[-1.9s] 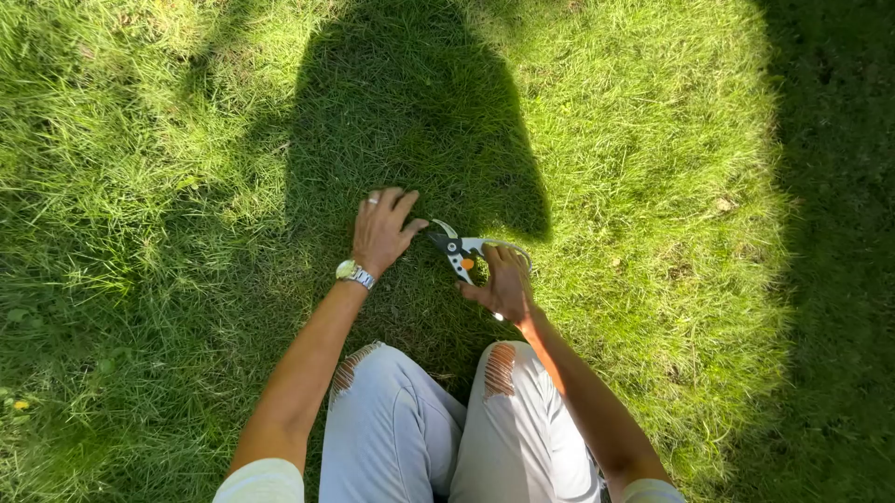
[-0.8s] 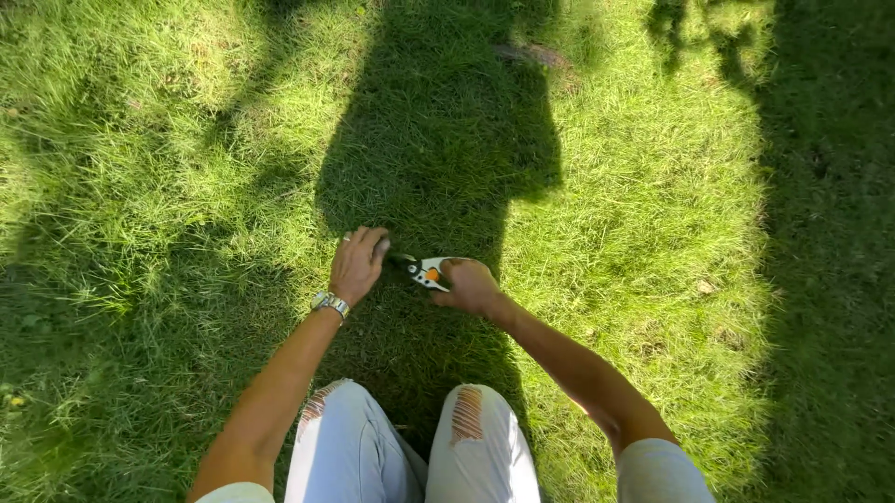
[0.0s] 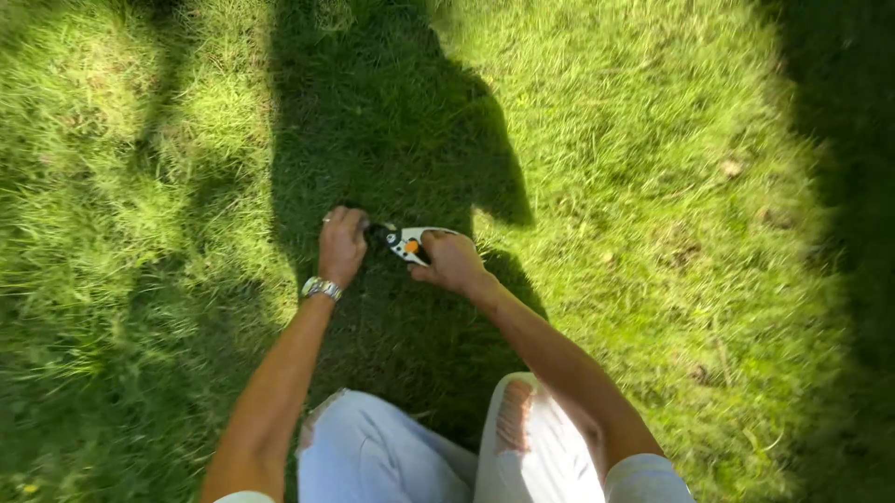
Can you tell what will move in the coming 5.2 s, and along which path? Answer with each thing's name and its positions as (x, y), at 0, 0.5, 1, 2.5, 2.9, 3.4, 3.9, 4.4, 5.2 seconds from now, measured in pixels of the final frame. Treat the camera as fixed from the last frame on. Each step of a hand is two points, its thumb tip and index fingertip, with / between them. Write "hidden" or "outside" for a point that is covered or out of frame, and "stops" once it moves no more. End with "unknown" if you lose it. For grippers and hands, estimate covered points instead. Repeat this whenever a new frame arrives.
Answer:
white and orange pruning shears: (413, 245) (419, 241) (438, 232) (443, 222) (436, 182) (480, 194) (460, 177) (452, 176) (462, 178)
left hand: (358, 224)/(364, 220) (352, 221)/(355, 220) (346, 211)/(346, 204) (380, 186)/(382, 189) (405, 149)/(397, 134) (402, 139)/(405, 139) (412, 144)/(415, 144) (412, 142)/(413, 146) (400, 144)/(399, 132)
right hand: (412, 272)/(429, 249) (414, 272)/(432, 227) (440, 257)/(452, 229) (447, 246)/(458, 222) (427, 207)/(449, 173) (471, 220)/(495, 202) (456, 199)/(476, 190) (445, 205)/(469, 178) (453, 206)/(479, 171)

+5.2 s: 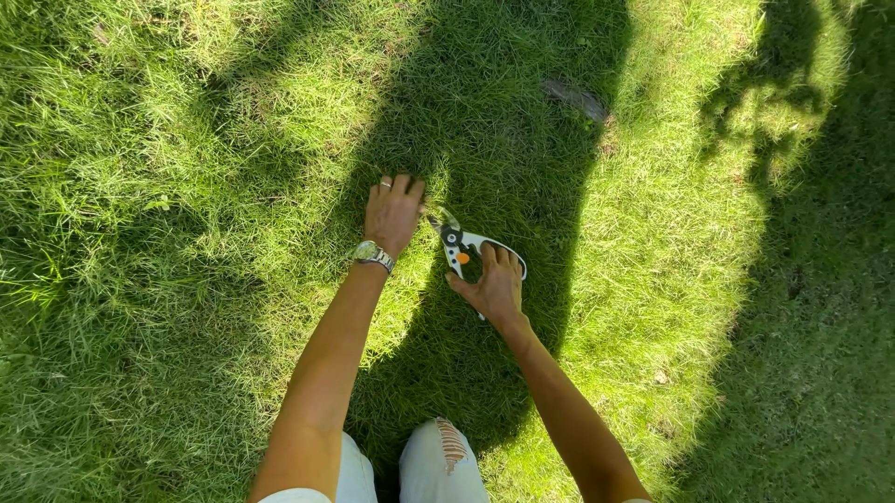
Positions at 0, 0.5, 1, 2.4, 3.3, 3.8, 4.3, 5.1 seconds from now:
white and orange pruning shears: (466, 253) (441, 226) (465, 243) (453, 274) (450, 281) (424, 258) (461, 298) (434, 295)
left hand: (415, 200)/(417, 187) (401, 191)/(406, 185) (395, 200)/(400, 187) (396, 235)/(398, 233) (405, 238)/(392, 232) (385, 225)/(387, 223) (372, 209)/(369, 200) (399, 255)/(404, 251)
right hand: (450, 279)/(484, 249) (431, 252)/(454, 227) (450, 270)/(482, 244) (438, 302)/(468, 269) (436, 308)/(467, 276) (411, 285)/(438, 260) (444, 326)/(477, 304) (418, 322)/(447, 296)

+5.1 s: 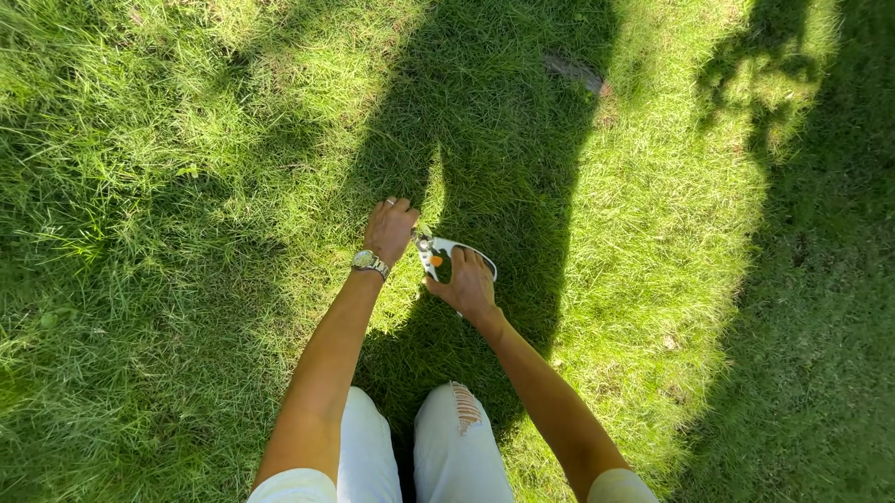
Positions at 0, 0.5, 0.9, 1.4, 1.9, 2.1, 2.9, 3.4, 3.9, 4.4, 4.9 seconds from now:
white and orange pruning shears: (441, 257) (447, 268) (436, 259) (465, 282) (440, 283) (457, 275) (439, 276) (441, 284) (450, 279) (424, 273) (442, 279)
left hand: (406, 223)/(411, 219) (408, 215)/(404, 216) (401, 209)/(400, 214) (397, 224)/(387, 212) (444, 262)/(437, 268) (424, 240)/(423, 237) (410, 237)/(408, 240) (393, 241)/(395, 238) (391, 235)/(395, 237) (392, 239)/(395, 236) (404, 233)/(410, 224)
right hand: (427, 283)/(453, 259) (435, 295)/(463, 270) (429, 282)/(449, 267) (448, 306)/(480, 280) (415, 327)/(457, 276) (442, 314)/(472, 278) (436, 310)/(455, 289) (433, 324)/(459, 285) (446, 314)/(462, 292) (421, 309)/(439, 279) (432, 317)/(461, 278)

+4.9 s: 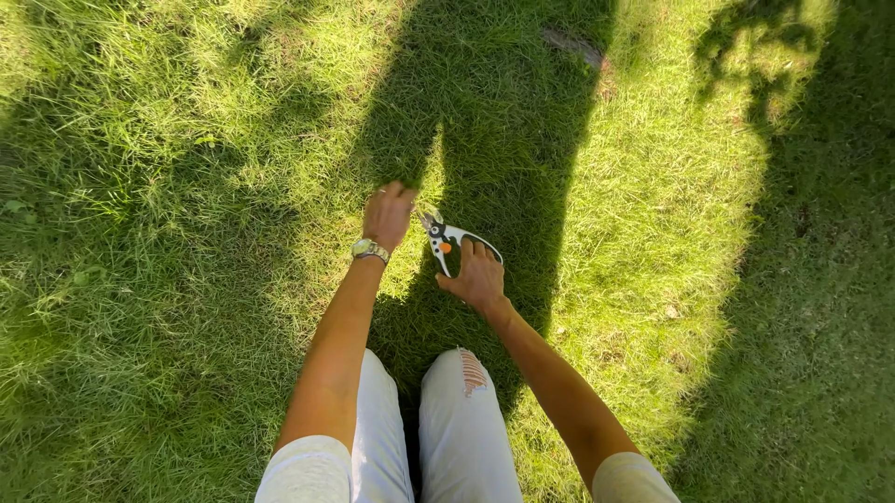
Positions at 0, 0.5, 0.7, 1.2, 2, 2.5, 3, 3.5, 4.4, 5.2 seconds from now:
white and orange pruning shears: (447, 243) (429, 224) (430, 227) (447, 245) (431, 242) (431, 242) (449, 245) (423, 241) (426, 225) (443, 230)
left hand: (410, 200)/(417, 191) (401, 193)/(401, 188) (394, 185)/(396, 180) (406, 211)/(410, 188) (389, 198)/(386, 198) (386, 187)/(382, 190) (397, 222)/(390, 198) (391, 208)/(396, 204) (396, 180)/(388, 180) (387, 172)/(385, 172)
right hand: (439, 280)/(467, 243) (422, 259)/(444, 225) (428, 258)/(448, 230) (441, 282)/(466, 243) (426, 277)/(447, 246) (431, 271)/(447, 256) (439, 279)/(467, 242) (416, 278)/(438, 238) (411, 260)/(444, 225) (435, 263)/(459, 230)

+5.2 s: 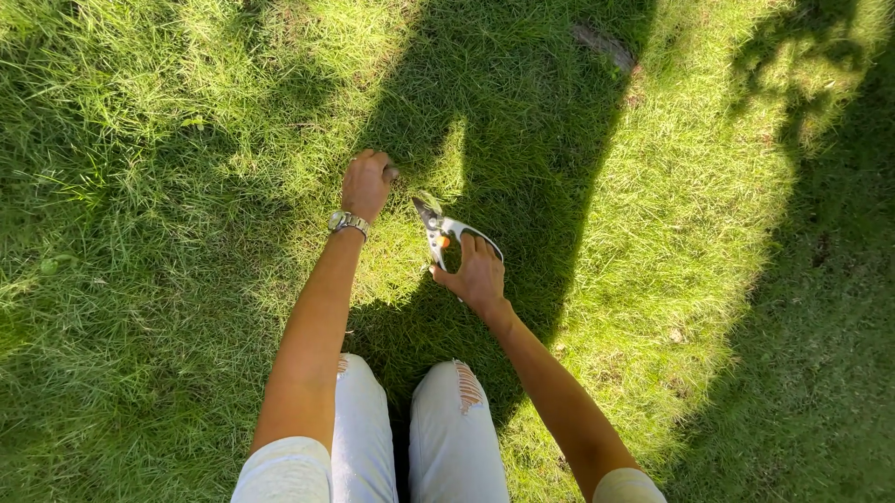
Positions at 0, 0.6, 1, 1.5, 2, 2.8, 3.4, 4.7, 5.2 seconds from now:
white and orange pruning shears: (447, 238) (435, 212) (465, 239) (465, 231) (468, 235) (472, 228) (449, 191) (462, 195) (442, 192)
left hand: (393, 170)/(390, 169) (407, 161)/(404, 167) (391, 141)/(387, 129) (415, 177)/(418, 174) (410, 174)/(418, 173) (396, 159)/(408, 152) (420, 155)/(420, 151) (387, 129)/(403, 111) (405, 156)/(415, 149)
right hand: (436, 273)/(464, 239) (427, 244)/(452, 223) (451, 272)/(485, 242) (449, 265)/(484, 230) (461, 264)/(481, 245) (464, 259)/(489, 233) (435, 224)/(468, 192) (453, 228)/(482, 196) (433, 228)/(460, 184)

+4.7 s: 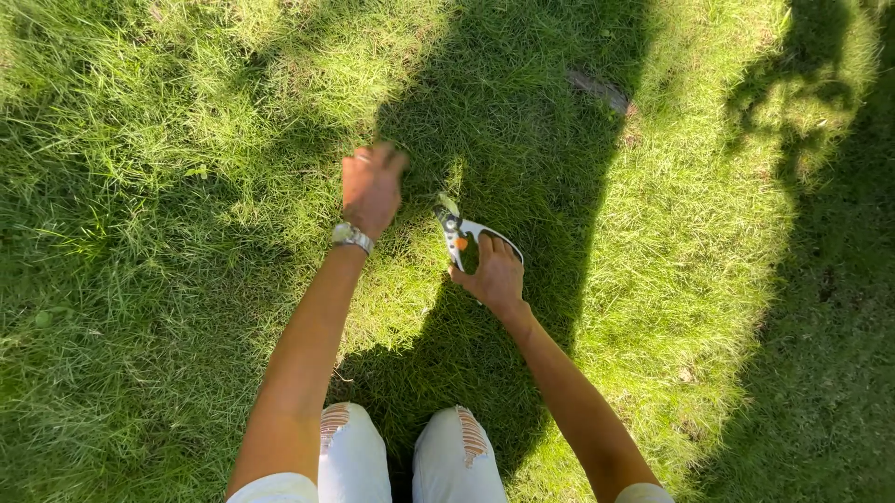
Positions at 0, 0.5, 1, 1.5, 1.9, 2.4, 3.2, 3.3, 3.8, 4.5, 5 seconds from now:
white and orange pruning shears: (463, 239) (442, 237) (464, 250) (445, 249) (454, 257) (449, 260) (453, 270) (450, 272) (419, 261) (424, 254) (452, 293)
left hand: (388, 177)/(404, 159) (406, 201)/(415, 193) (361, 170)/(384, 134) (399, 212)/(398, 210) (371, 191)/(381, 185) (392, 223)/(386, 224) (408, 229)/(386, 222) (400, 242)/(387, 225) (388, 232)/(385, 226) (378, 224)/(384, 219) (409, 261)/(399, 232)
right hand: (454, 272)/(482, 240) (433, 273)/(461, 228) (455, 286)/(482, 252) (435, 285)/(463, 244) (449, 288)/(468, 263) (440, 298)/(469, 255) (440, 304)/(471, 267) (440, 307)/(469, 266) (417, 293)/(436, 265) (424, 283)/(443, 258) (441, 328)/(472, 286)

